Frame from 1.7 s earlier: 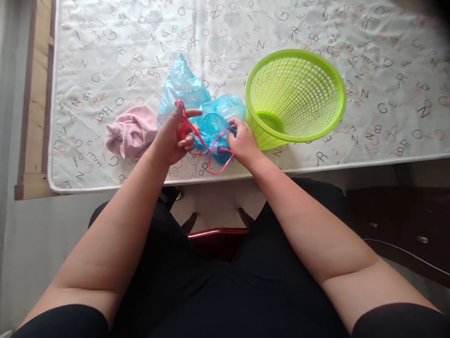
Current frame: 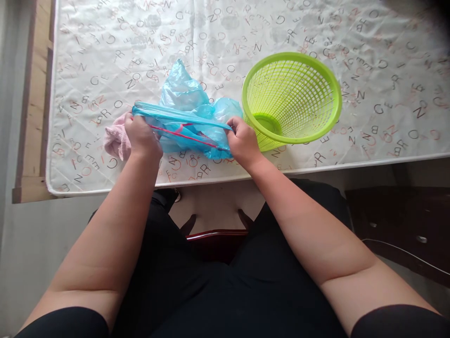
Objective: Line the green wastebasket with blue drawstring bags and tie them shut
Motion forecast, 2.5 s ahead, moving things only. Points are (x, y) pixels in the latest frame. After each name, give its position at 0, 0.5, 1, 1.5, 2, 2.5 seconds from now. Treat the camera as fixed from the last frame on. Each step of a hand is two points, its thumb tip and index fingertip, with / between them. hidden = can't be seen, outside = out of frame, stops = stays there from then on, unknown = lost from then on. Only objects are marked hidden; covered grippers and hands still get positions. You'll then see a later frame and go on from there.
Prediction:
blue drawstring bag: (197, 130) (196, 131) (195, 130) (206, 139) (214, 135) (208, 137)
right hand: (226, 127)/(226, 131) (229, 128)/(227, 130) (223, 126)/(220, 131) (217, 133)/(220, 113) (205, 152)/(193, 154) (221, 151)/(222, 147)

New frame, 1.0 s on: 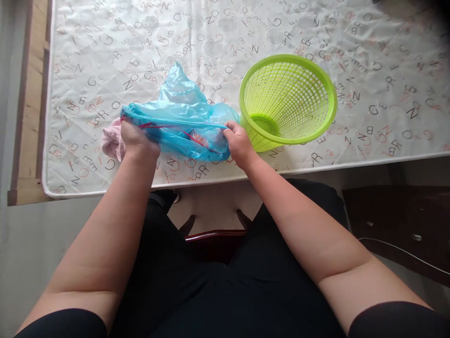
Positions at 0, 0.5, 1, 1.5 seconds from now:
blue drawstring bag: (193, 131) (204, 140) (212, 136) (206, 138)
left hand: (135, 90)/(156, 114) (181, 115)/(179, 117) (191, 120)/(187, 123) unknown
right hand: (221, 127)/(218, 132) (215, 134)/(218, 114) (203, 153)/(191, 155) (219, 151)/(220, 147)

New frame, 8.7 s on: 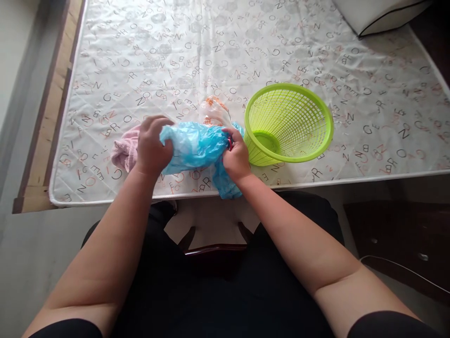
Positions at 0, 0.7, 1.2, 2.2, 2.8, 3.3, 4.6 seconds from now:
light blue drawstring bag: (193, 147) (193, 161) (192, 162) (190, 160) stops
left hand: (170, 144)/(174, 128) (203, 137)/(203, 142) (207, 147)/(202, 141) (216, 152)/(205, 157) (214, 157)/(202, 162) (207, 149)/(203, 147) (209, 153)/(205, 156)
right hand: (220, 143)/(218, 127) (211, 143)/(213, 149) (210, 147)/(214, 150) (210, 147)/(214, 151) (217, 146)/(219, 151) (217, 142)/(218, 147) (218, 149)/(222, 151)

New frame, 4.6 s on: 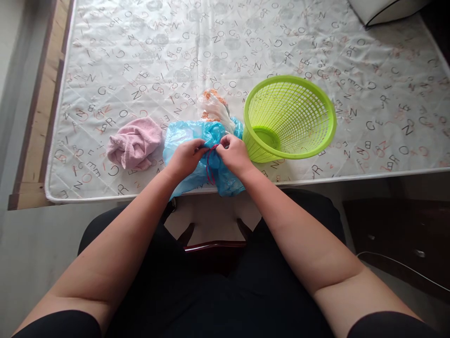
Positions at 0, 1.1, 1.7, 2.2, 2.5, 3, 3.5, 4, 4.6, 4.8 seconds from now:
right hand: (216, 145)/(220, 147) (214, 145)/(210, 144) (219, 141)/(219, 143) (208, 140)/(213, 143) (208, 149)/(210, 146) (210, 146)/(212, 147) (212, 145)/(212, 144) (211, 148)/(209, 147) (213, 147)/(212, 147) (218, 146)/(217, 145)

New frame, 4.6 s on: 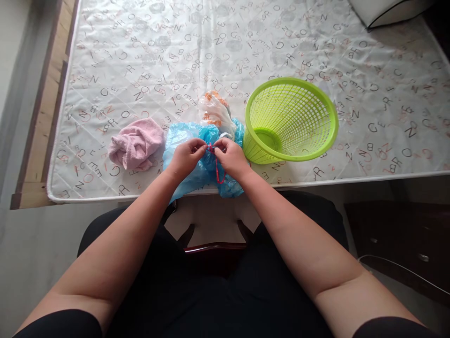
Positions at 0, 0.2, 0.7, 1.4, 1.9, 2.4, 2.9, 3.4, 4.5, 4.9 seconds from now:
left hand: (207, 147)/(206, 149) (205, 145)/(204, 151) (209, 148)/(206, 127) (207, 144)/(204, 144) (205, 147)/(202, 140) (204, 139)/(202, 142) (195, 141)/(199, 133) (207, 146)/(204, 141) (197, 152)/(200, 150) (199, 156)/(205, 141)
right hand: (215, 148)/(213, 149) (219, 147)/(218, 147) (216, 146)/(216, 146) (211, 152)/(210, 151) (208, 150)/(209, 150) (205, 148)/(209, 151) (211, 146)/(212, 149) (207, 144)/(212, 141) (213, 137)/(223, 127) (217, 138)/(225, 130)

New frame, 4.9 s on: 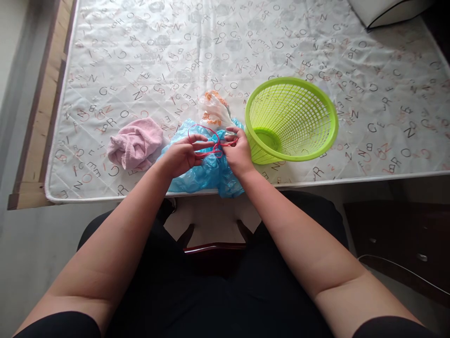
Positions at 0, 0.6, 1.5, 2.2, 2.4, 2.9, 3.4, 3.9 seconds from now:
left hand: (199, 156)/(205, 141) (217, 158)/(210, 156) (207, 144)/(200, 144) (206, 144)/(200, 145) (205, 147)/(198, 148) (170, 122)/(161, 118) (208, 148)/(208, 147) (212, 152)/(206, 155)
right hand: (216, 138)/(225, 130) (214, 145)/(225, 128) (212, 142)/(215, 147) (219, 131)/(218, 138) (227, 126)/(226, 133) (214, 137)/(221, 141) (205, 147)/(211, 150) (207, 150)/(210, 148)

